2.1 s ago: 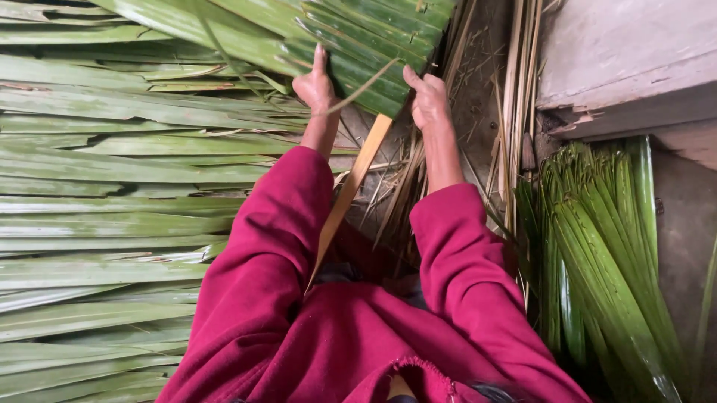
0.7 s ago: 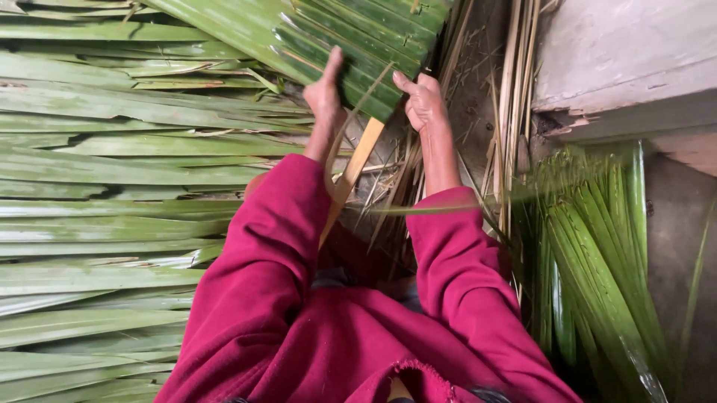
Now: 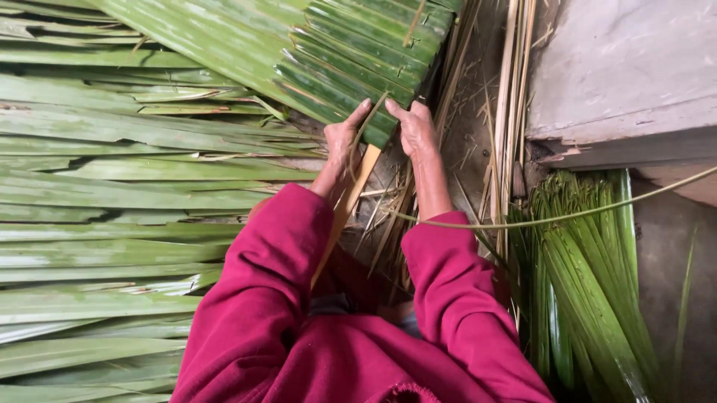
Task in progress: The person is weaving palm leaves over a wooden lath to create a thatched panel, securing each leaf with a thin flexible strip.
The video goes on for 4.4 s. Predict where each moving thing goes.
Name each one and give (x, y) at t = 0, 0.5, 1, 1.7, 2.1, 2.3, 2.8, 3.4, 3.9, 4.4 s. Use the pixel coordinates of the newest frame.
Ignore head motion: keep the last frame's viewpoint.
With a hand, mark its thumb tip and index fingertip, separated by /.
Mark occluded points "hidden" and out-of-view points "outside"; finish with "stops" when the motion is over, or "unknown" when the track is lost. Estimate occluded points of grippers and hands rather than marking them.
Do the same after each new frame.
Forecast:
palm thatch panel on wooden lath: (334, 62) (335, 60) (336, 46) (339, 53) (343, 61) (340, 61) (340, 63) (345, 65) (346, 65) (342, 58)
thin flexible binding strip: (459, 226) (459, 226) (459, 226) (431, 27) (294, 314) (291, 328) (271, 366) (266, 400) (220, 375) (221, 357)
left hand: (370, 104)/(360, 110) (375, 99)/(365, 105) (373, 96)/(373, 102) (377, 99)/(372, 116) (380, 100)/(379, 101) (378, 99)/(378, 100) (378, 101)/(377, 97) (380, 100)/(382, 101) (379, 99)/(380, 100) (379, 101)/(376, 94)
right hand: (388, 100)/(393, 96) (391, 98)/(401, 102) (423, 28)/(427, 8) (435, 19)/(428, 24) (412, 80)/(415, 78) (409, 81)/(412, 80) (403, 87)/(408, 86) (404, 89)/(408, 89) (401, 89)/(405, 87) (427, 91)/(438, 80)

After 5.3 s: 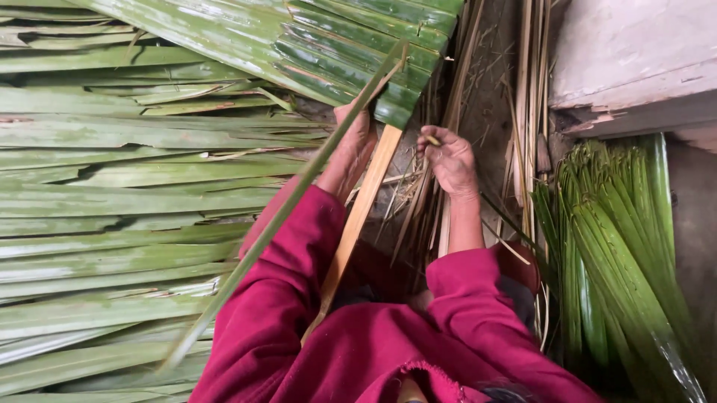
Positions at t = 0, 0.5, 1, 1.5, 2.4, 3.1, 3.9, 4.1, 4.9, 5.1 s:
thin flexible binding strip: (230, 285) (319, 373) (329, 375) (287, 389) (297, 382) (305, 375) (333, 48) (384, 100) (389, 32) (396, 31)
left hand: (382, 78)/(374, 84) (386, 78)/(374, 79) (385, 82)/(374, 82) (380, 83)/(376, 86) (376, 89)/(374, 94) (382, 94)/(374, 101) (388, 97)/(375, 102) (386, 98)/(373, 101) (384, 96)/(385, 99) (386, 97)/(387, 100)
right hand: (425, 149)/(423, 129) (400, 114)/(396, 113) (409, 109)/(397, 118) (413, 112)/(410, 100) (393, 105)/(396, 100) (401, 90)/(398, 99) (398, 101)/(396, 106) (428, 91)/(425, 94) (462, 20)/(456, 19) outside

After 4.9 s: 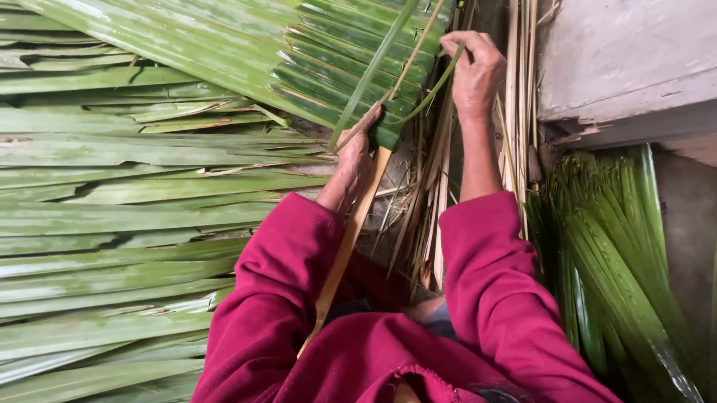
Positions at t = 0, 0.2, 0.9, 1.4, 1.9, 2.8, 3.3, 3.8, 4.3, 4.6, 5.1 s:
palm thatch panel on wooden lath: (332, 63) (335, 59) (340, 29) (335, 35) (340, 37) (335, 40) (337, 42) (337, 43) (332, 43) stops
thin flexible binding strip: (383, 50) (390, 50) (376, 21) (328, 11) (357, 18) (358, 16) (369, 16) (386, 21) (382, 21) (389, 26) (393, 20)
left hand: (378, 111)/(380, 113) (380, 111)/(381, 114) (389, 67)/(378, 75) (388, 74)/(380, 74) (386, 79)/(385, 77) (380, 90)/(372, 89) stops
right hand: (452, 41)/(447, 40) (442, 12)/(440, 10) (389, 88)/(396, 74) (384, 83)/(395, 84) (395, 86)/(397, 84) (383, 106)/(388, 111) (382, 109)/(389, 115) (379, 112)/(385, 116) (377, 109)/(385, 113) (377, 104)/(386, 103) (372, 114)/(386, 104)

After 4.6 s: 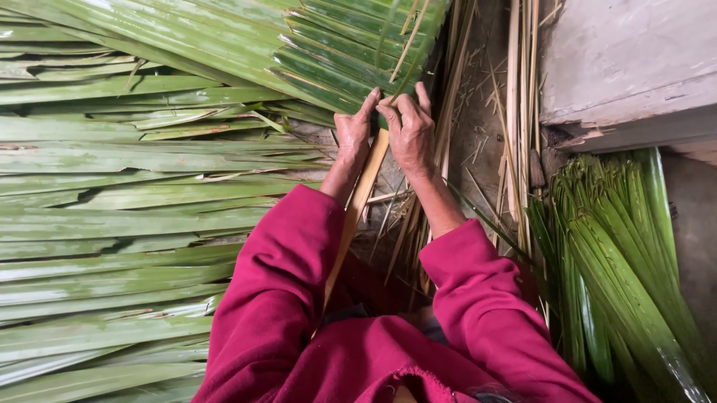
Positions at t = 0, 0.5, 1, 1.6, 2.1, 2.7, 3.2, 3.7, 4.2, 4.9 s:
thin flexible binding strip: (387, 27) (390, 21) (436, 48) (437, 49) (431, 51) (387, 49) (389, 50) (395, 48) (399, 48) (401, 53)
left hand: (378, 91)/(371, 93) (377, 91)/(369, 93) (378, 90)/(370, 91) (374, 93)/(367, 93) (375, 92)/(369, 92) (373, 94)/(366, 94) (373, 97)/(366, 97) (372, 94)/(365, 105) (352, 107)/(374, 65) (371, 104)/(380, 72)
right hand: (377, 105)/(385, 104) (371, 115)/(385, 105) (375, 108)/(380, 107) (367, 117)/(378, 112) (365, 119)/(375, 120) (368, 110)/(378, 107) stops

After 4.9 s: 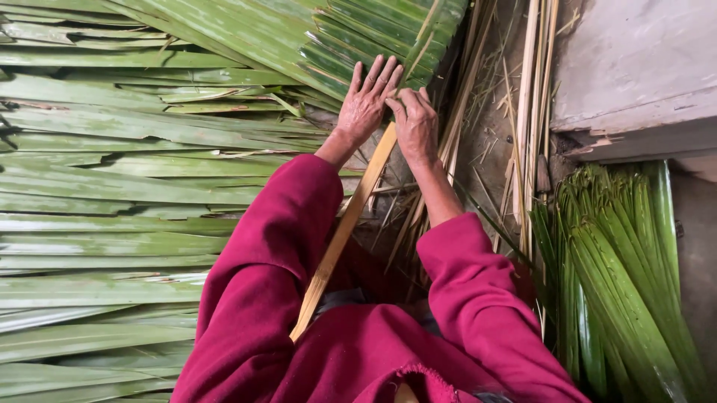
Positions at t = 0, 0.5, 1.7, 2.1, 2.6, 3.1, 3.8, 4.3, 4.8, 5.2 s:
palm thatch panel on wooden lath: (356, 45) (361, 48) (360, 51) (361, 51) (365, 52) (366, 55) (368, 58) (367, 58) (365, 63) (363, 65)
thin flexible binding strip: (423, 47) (429, 49) (393, 53) (411, 47) (424, 52) (419, 48) (404, 70) (384, 87) (381, 98) (378, 102)
right hand: (390, 101)/(395, 97) (390, 106)/(396, 102) (386, 107)/(386, 107) (392, 104)/(391, 108) (393, 107)/(391, 113) (393, 104)/(390, 110) (387, 133)/(375, 141) (366, 164)/(359, 172) (360, 176)/(351, 177) (354, 185)/(346, 184)

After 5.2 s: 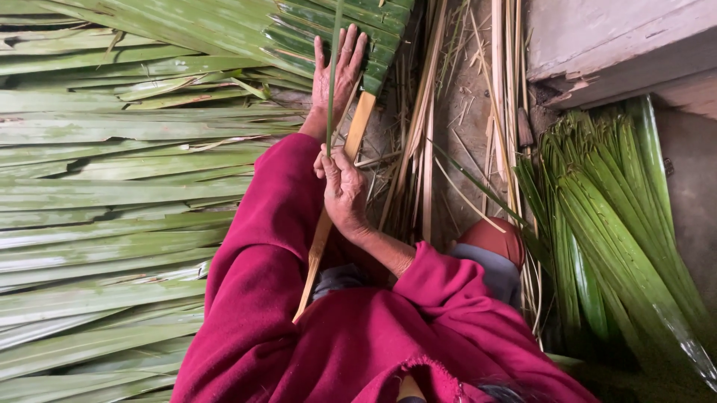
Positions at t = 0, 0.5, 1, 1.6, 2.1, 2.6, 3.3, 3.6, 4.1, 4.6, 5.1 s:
palm thatch panel on wooden lath: (323, 29) (323, 34) (329, 33) (336, 35) (335, 38) (338, 24) (350, 63) (329, 75) (328, 95) (338, 94) (338, 94)
thin flexible binding strip: (334, 65) (346, 64) (397, 34) (397, 34) (272, 46) (335, 45) (365, 179) stops
long green palm leaf: hidden hidden hidden hidden hidden hidden hidden hidden (608, 249) (588, 231) (516, 198)
left hand: (351, 65)/(362, 33) (350, 67)/(361, 37) (355, 71)/(368, 38) (357, 91)/(369, 55) (369, 87)/(375, 58) (370, 85)/(371, 47) (364, 126)/(348, 101) (368, 143)/(368, 144) (365, 161)/(370, 169) (372, 154)/(351, 132) (494, 156)/(478, 135)
right hand: (323, 158)/(315, 158) (324, 156)/(315, 164) (369, 110)/(376, 106) (359, 136)/(362, 129) (346, 104)/(341, 98) (354, 111)/(355, 118) (541, 202)/(562, 190) (540, 206)/(560, 191) (546, 203)/(561, 193) (554, 185)/(567, 173) (492, 167)/(508, 153)

